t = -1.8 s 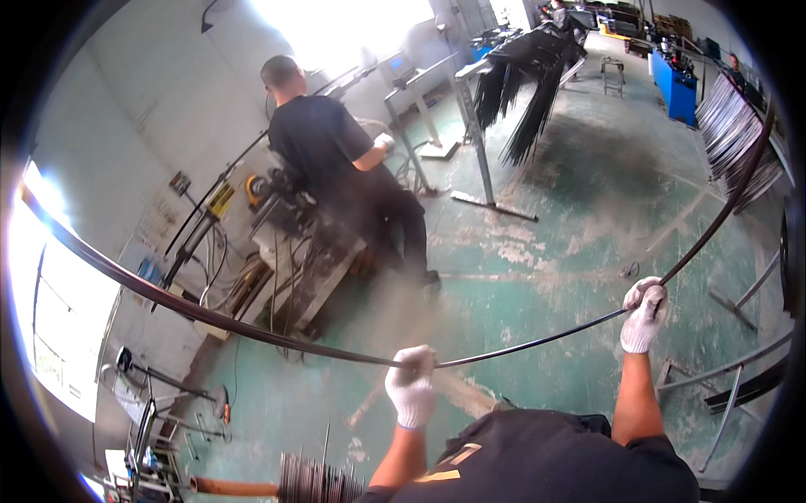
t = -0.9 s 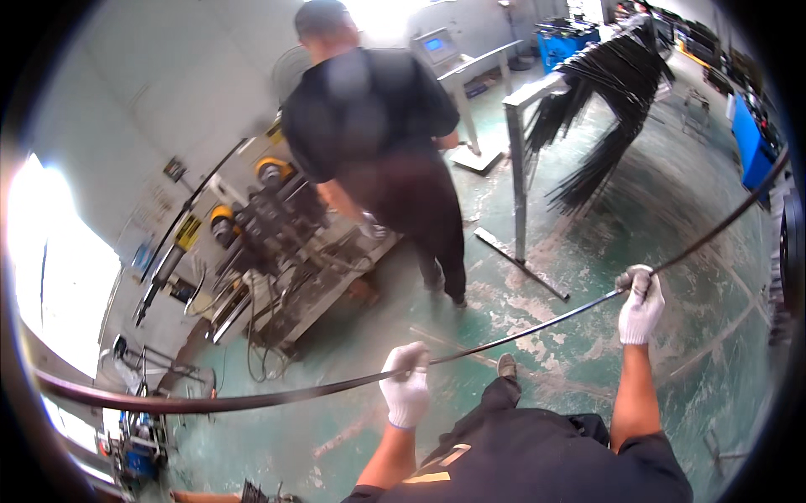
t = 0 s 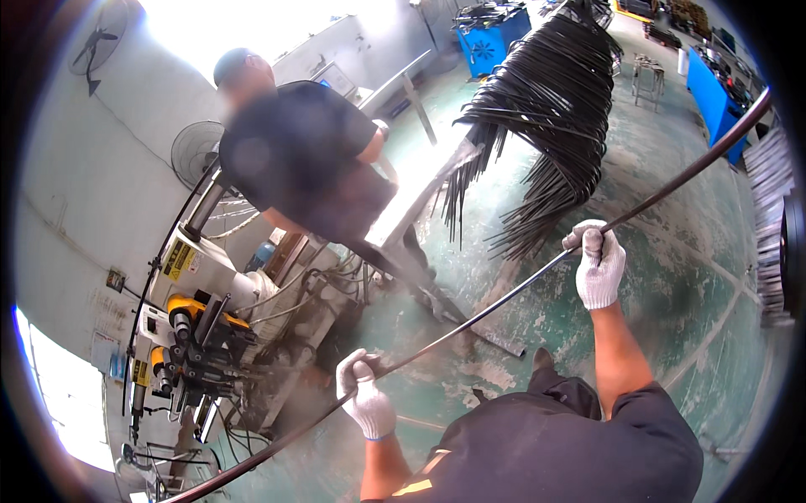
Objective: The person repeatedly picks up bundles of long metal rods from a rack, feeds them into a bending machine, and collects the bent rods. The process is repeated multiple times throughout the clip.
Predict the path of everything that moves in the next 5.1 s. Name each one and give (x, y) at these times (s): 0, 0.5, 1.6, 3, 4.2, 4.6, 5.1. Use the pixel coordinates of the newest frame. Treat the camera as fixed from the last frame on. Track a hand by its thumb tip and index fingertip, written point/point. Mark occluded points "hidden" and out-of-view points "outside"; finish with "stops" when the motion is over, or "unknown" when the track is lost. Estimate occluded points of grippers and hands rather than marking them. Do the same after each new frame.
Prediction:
single bent dark metal rod: (476, 318) (460, 241) (458, 237) (489, 121) hidden hidden hidden
left hand: (360, 361)/(364, 354) (361, 317)/(360, 307) (482, 325)/(491, 327) (293, 284)/(292, 281) (199, 186)/(199, 188) (199, 179)/(199, 185) (199, 177)/(200, 184)
right hand: (591, 227)/(579, 231) (540, 135)/(533, 149) (384, 172)/(391, 183) (489, 123)/(490, 110) (496, 160)/(525, 133) (501, 160)/(530, 134) (502, 157)/(530, 133)

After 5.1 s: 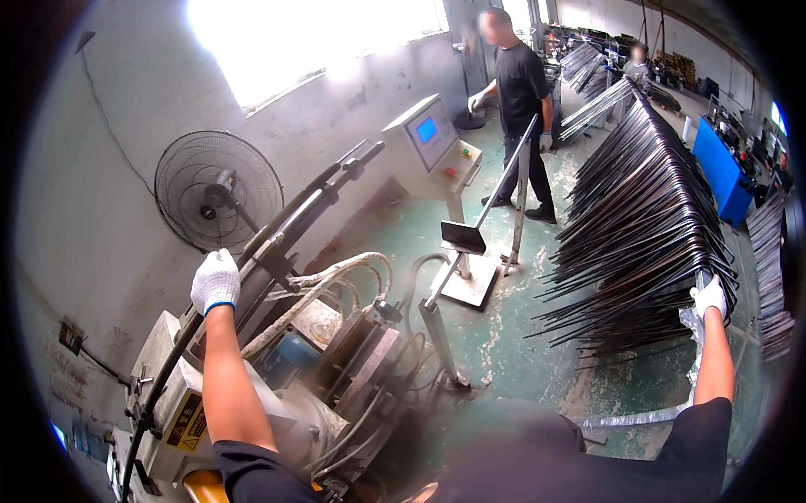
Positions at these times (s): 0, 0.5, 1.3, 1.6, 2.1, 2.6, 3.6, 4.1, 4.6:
left hand: (222, 249)/(222, 262) (228, 250)/(227, 256) (224, 248)/(221, 258) (228, 246)/(227, 255) (243, 279)/(226, 263) (427, 407)/(423, 401) outside outside unknown
right hand: (698, 294)/(718, 273) (698, 292)/(718, 275) (700, 273)/(716, 270) (707, 265)/(720, 276) (690, 252)/(703, 234) (508, 301)/(509, 290) (476, 465)/(477, 456) outside unknown

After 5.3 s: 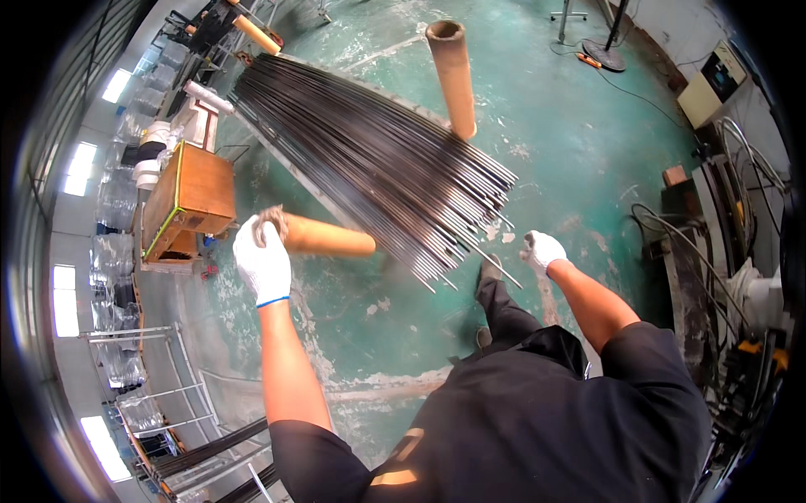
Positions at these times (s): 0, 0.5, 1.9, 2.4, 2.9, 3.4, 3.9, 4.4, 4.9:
bundle of long metal rods: hidden hidden (386, 169) (451, 245) (561, 345) (681, 361) (721, 349) (729, 367) (731, 372)
left hand: (268, 225)/(258, 219) (263, 213)/(253, 211) (307, 198)/(297, 187) (449, 207)/(455, 221) (500, 197)/(512, 207) (751, 251)/(745, 252) (768, 192)/(767, 197) (763, 213)/(759, 225) (768, 264)/(766, 270)
right hand: (523, 255)/(528, 239) (462, 197)/(480, 177) (467, 217)/(484, 228) (576, 415)/(585, 414) (643, 470)/(646, 469) (684, 469)/(688, 464) (725, 456)/(723, 452) unknown

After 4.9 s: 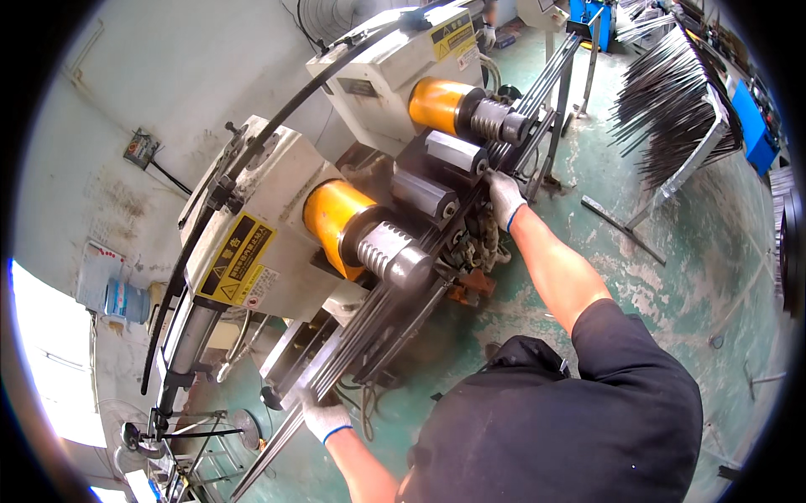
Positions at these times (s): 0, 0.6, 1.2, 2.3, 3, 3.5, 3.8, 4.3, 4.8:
bundle of long metal rods: (432, 241) (442, 227) (456, 230) (477, 197) (364, 316) (431, 253) (445, 227) stops
left hand: (298, 388)/(304, 382) (276, 409)/(277, 396) (303, 382)/(309, 368) (246, 499)/(250, 487) (232, 480)/(235, 468) (228, 487)/(230, 472) (241, 496)/(247, 483) (396, 409)/(398, 407) (387, 405)/(389, 403)
right hand: (486, 165)/(476, 171) (483, 149)/(474, 169) (506, 169)/(501, 177) (519, 317)/(519, 323) (478, 345)/(483, 348) (491, 366)/(498, 370) (480, 350)/(485, 357) (517, 286)/(515, 289) (564, 330)/(567, 345)

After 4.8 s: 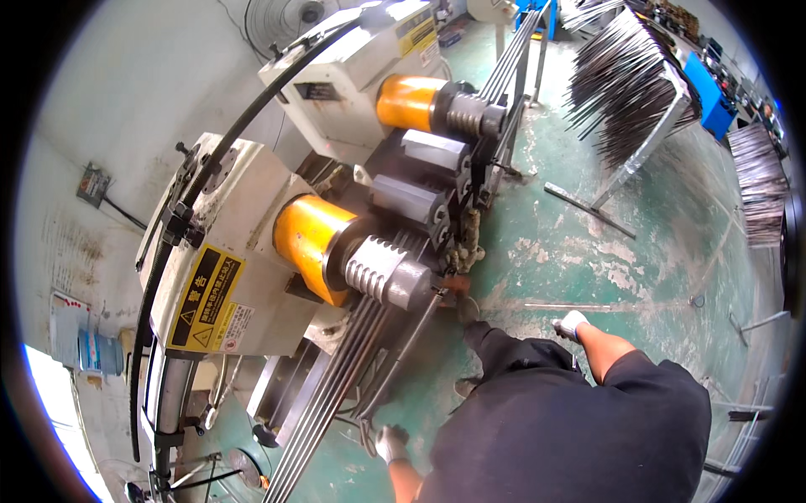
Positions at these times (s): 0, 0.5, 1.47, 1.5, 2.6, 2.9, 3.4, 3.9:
bundle of long metal rods: (416, 239) (416, 239) (416, 239) (416, 239) (429, 205) (423, 207) (426, 213) (432, 210)
left hand: (388, 425)/(390, 423) (439, 433)/(441, 434) (305, 459)/(314, 453) (290, 464)/(297, 459) (144, 124)/(117, 108) (145, 119)/(125, 109) (147, 109)/(133, 98) (107, 79)/(119, 95)
right hand: (554, 320)/(559, 334) (543, 297)/(552, 303) (545, 251)/(550, 254) (541, 242)/(545, 245) outside outside outside outside

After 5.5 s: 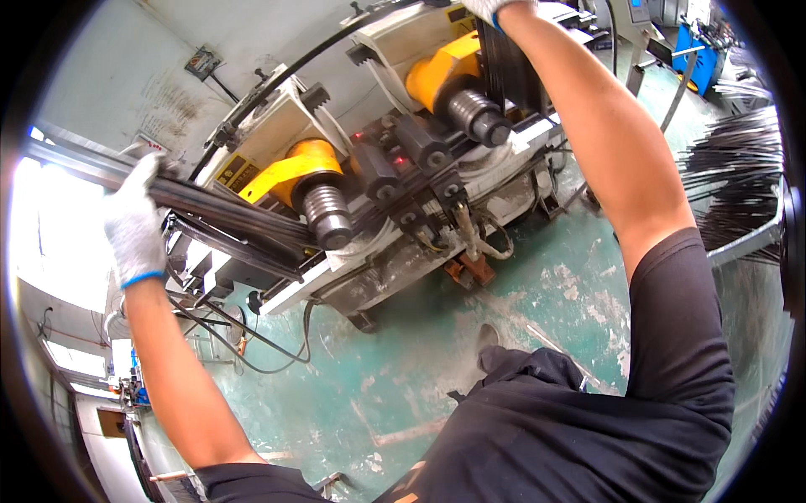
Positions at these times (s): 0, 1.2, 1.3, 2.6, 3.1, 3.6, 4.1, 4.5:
bundle of long metal rods: (413, 191) (763, 249) (769, 247) hidden hidden hidden hidden hidden
left hand: (156, 158)/(165, 153) (729, 276)/(734, 272) (733, 263)/(737, 258) (625, 395)/(618, 394) (534, 498)/(529, 497) outside outside outside
right hand: outside (744, 277)/(741, 275) (757, 263)/(755, 263) (766, 168)/(765, 160) (602, 323)/(601, 317) (437, 419)/(435, 409) outside/(339, 498) outside/(317, 499)

